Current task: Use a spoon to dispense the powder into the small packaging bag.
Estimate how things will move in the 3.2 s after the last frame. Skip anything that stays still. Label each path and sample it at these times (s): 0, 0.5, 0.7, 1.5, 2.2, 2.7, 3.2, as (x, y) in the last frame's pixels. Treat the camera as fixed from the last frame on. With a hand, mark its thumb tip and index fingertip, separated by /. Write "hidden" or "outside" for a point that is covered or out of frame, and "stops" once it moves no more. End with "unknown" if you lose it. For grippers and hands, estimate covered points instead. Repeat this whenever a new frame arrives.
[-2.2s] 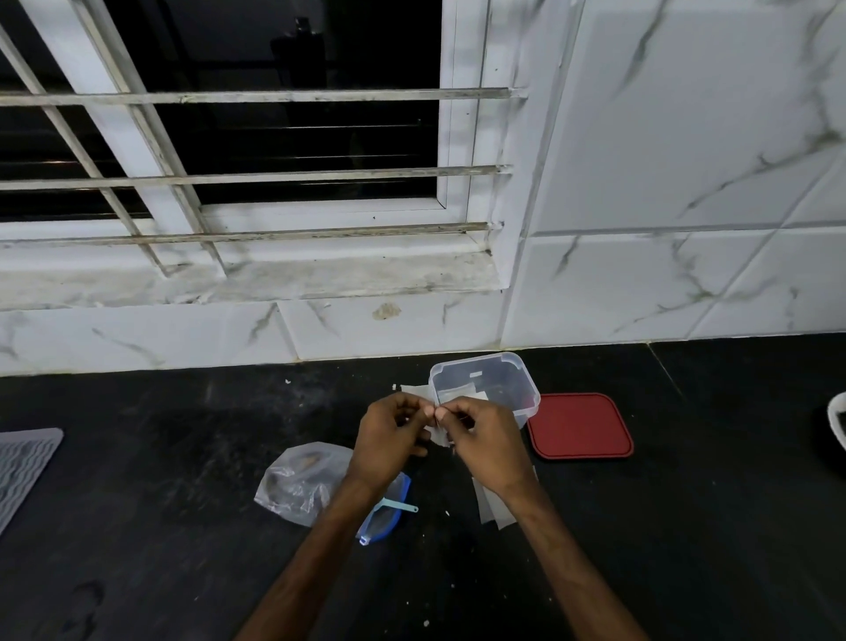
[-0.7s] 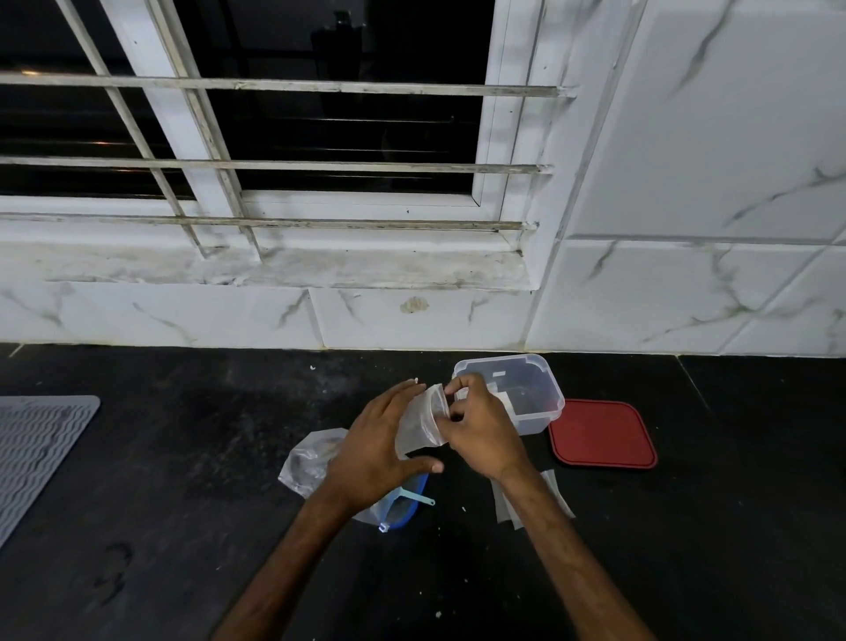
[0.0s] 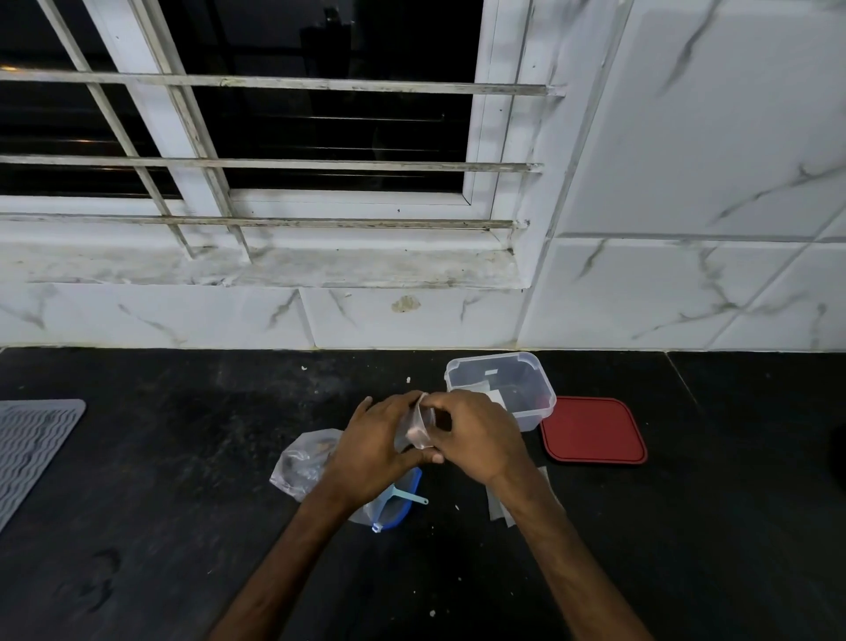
small clear packaging bag: (416, 424) (405, 439) (396, 435) (290, 444) (297, 442) (290, 436) (276, 449)
large clear bag with blue zipper: (324, 470) (324, 470) (324, 470) (324, 470) (328, 437) (335, 441) (325, 434)
left hand: (445, 451)/(425, 391) (434, 472)/(421, 406) (416, 445)/(412, 414) (296, 439)/(301, 437) (301, 435)/(313, 432) (293, 430)/(308, 428) (286, 440)/(306, 441)
right hand: (416, 418)/(415, 394) (415, 428)/(408, 410) (405, 427)/(397, 416) (405, 485)/(400, 477) (368, 475)/(368, 452) (358, 499)/(350, 471) (366, 462)/(370, 445)

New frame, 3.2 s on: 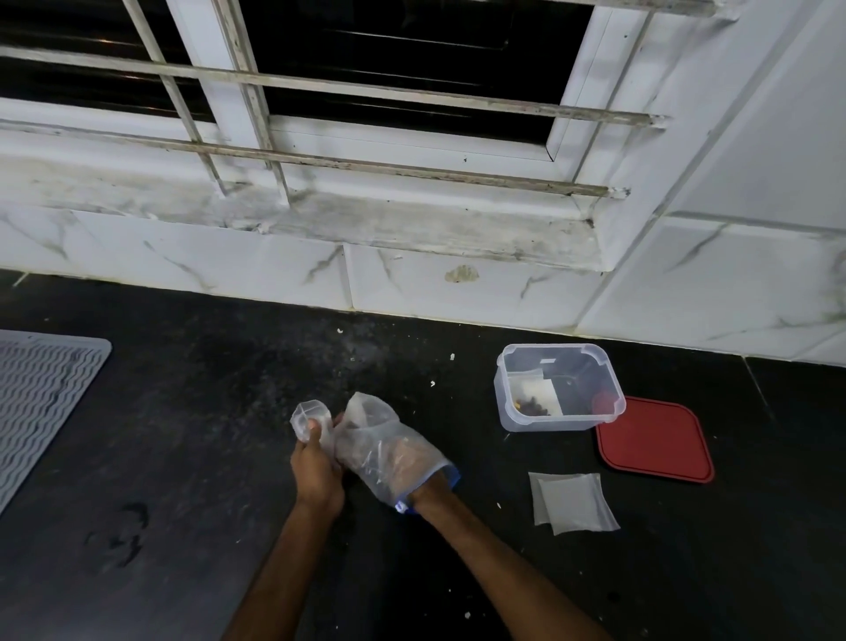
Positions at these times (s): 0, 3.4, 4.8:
small clear packaging bag: (312, 426) (371, 384) (402, 391)
large clear bag with blue zipper: (391, 452) (508, 482) (491, 469)
light blue measuring spoon: hidden (454, 437) (475, 433)
left hand: (323, 417)/(344, 419) (374, 379)/(387, 368) (406, 389)/(413, 373)
right hand: (406, 448)/(411, 428) (489, 440)/(482, 438) (501, 446)/(487, 452)

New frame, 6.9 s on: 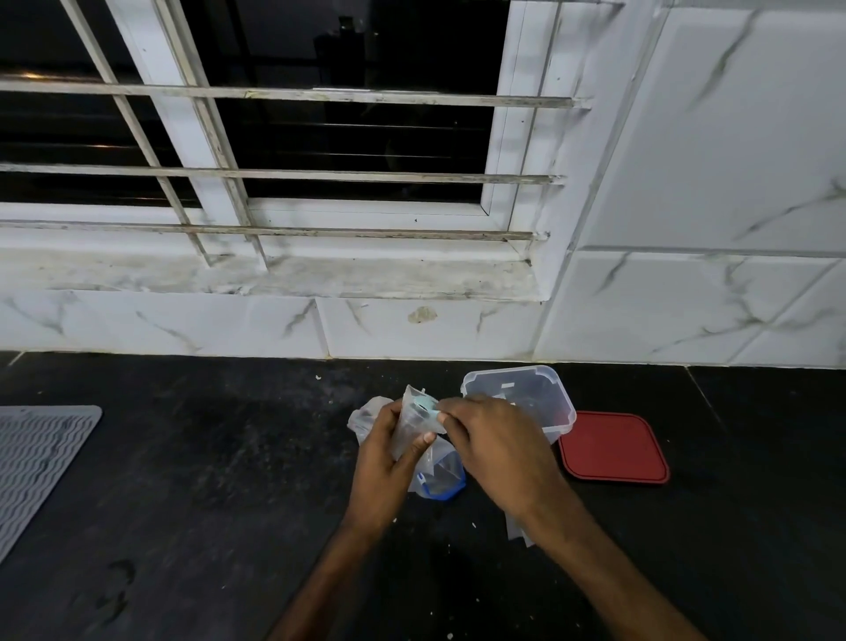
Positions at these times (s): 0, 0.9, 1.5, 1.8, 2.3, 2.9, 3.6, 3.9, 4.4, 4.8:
small clear packaging bag: (416, 422) (415, 417) (408, 418) (408, 420) (407, 428) (422, 457) (413, 450) (421, 489) (430, 473) (424, 460)
light blue measuring spoon: (424, 404) (418, 394) (415, 394) (416, 391) (440, 385) (425, 430) (427, 411) (447, 428) (433, 449) (426, 437)
left hand: (431, 433)/(420, 401) (402, 409)/(412, 394) (390, 406)/(398, 385) (389, 404)/(397, 383) (391, 423)/(389, 405) (404, 444)/(404, 428) (391, 428)/(398, 405) (403, 470)/(419, 462) (409, 450)/(424, 431) (401, 439)/(417, 417)
right hand: (434, 417)/(430, 389) (446, 428)/(434, 398) (456, 427)/(437, 392) (457, 414)/(438, 387) (464, 403)/(455, 397) (447, 464)/(443, 432) (451, 432)/(445, 409) (471, 445)/(461, 433) (457, 465)/(451, 441) (464, 476)/(456, 443)

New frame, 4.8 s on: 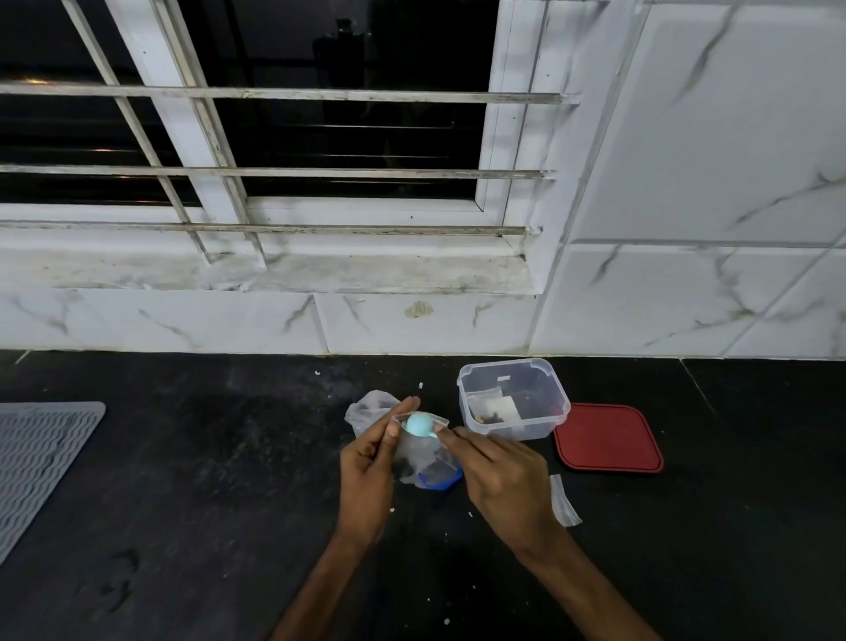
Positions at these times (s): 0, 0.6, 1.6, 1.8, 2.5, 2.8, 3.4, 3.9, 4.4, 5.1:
small clear packaging bag: (419, 447) (423, 490) (423, 465) (424, 464) (430, 474) (432, 472) (428, 456) (432, 456) (440, 548) (430, 553)
large clear bag with blue zipper: (390, 427) (390, 427) (390, 427) (390, 427) (390, 427) (390, 427) (390, 427) (390, 427) (390, 427) (419, 412)
light blue measuring spoon: (420, 424) (450, 442) (434, 435) (436, 437) (433, 441) (442, 440) (433, 418) (451, 411) (464, 480) (409, 443)
left hand: (396, 427)/(412, 405) (401, 470)/(423, 458) (399, 444)/(415, 423) (400, 441)/(417, 421) (420, 442)/(436, 421) (422, 442)/(438, 418) (408, 428)/(425, 406) (412, 435)/(430, 416) (429, 527)/(445, 522) (404, 442)/(402, 437)
right hand: (458, 462)/(449, 429) (471, 461)/(464, 448) (455, 455)/(449, 439) (456, 464)/(453, 443) (437, 433)/(445, 435) (436, 437)/(445, 428) (439, 466)/(447, 419) (461, 421)/(459, 420) (475, 494)/(466, 500) (418, 455)/(410, 442)

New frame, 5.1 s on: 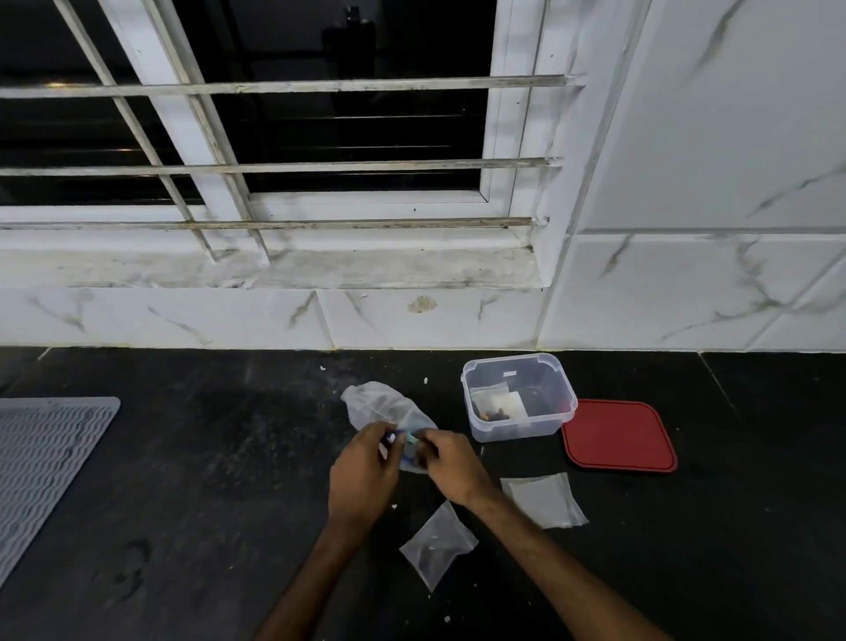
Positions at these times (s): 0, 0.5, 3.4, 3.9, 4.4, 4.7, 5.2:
large clear bag with blue zipper: (393, 419) (395, 456) (419, 478) (432, 480) (403, 447) (384, 428) (380, 437)
light blue measuring spoon: (408, 440) hidden hidden hidden (380, 418) (390, 423) (402, 433)
left hand: (402, 439)/(400, 435) (385, 411)/(390, 398) (350, 432)/(377, 426) (361, 428)/(391, 419) (351, 438)/(360, 423) (321, 434)/(340, 429) (366, 409)/(327, 397)
right hand: (418, 452)/(410, 439) (394, 440)/(380, 446) unknown

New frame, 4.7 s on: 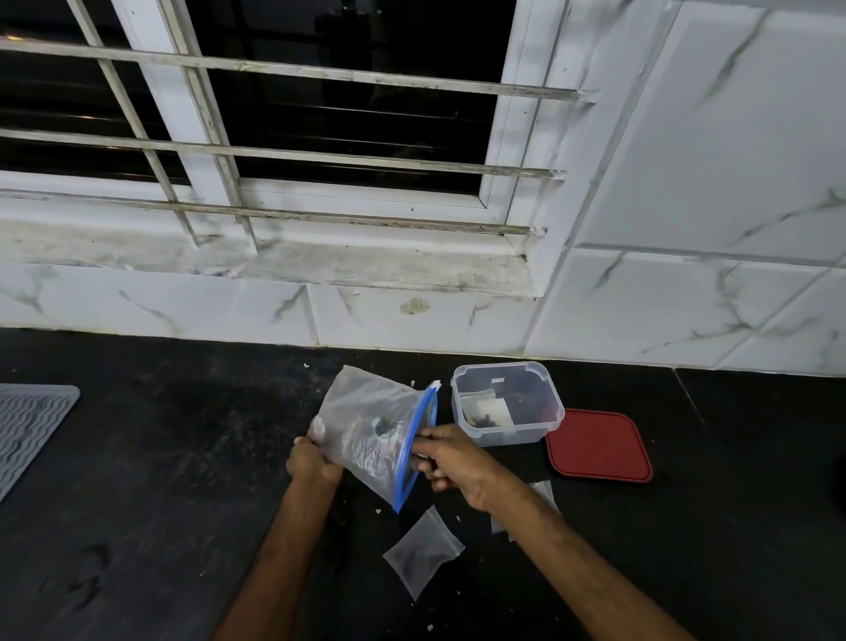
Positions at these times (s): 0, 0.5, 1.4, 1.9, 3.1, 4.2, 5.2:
small clear packaging bag: (423, 551) (423, 551) (423, 551) (450, 564) (462, 548) (455, 545) (444, 545)
light blue measuring spoon: (385, 427) (394, 438) (426, 473) (460, 488) (446, 496) (448, 510) (439, 511)
left hand: (306, 435)/(325, 430) (358, 412)/(315, 397) (402, 476)/(380, 438) (435, 516)/(443, 498) (439, 525)/(442, 521) (433, 521)/(442, 514) (423, 529)/(434, 525)
right hand: (406, 443)/(397, 454) (409, 452)/(400, 459) (438, 483)/(424, 492) (474, 502)/(459, 512) (461, 507)/(450, 522) (457, 516)/(455, 518) (459, 556)/(445, 505)

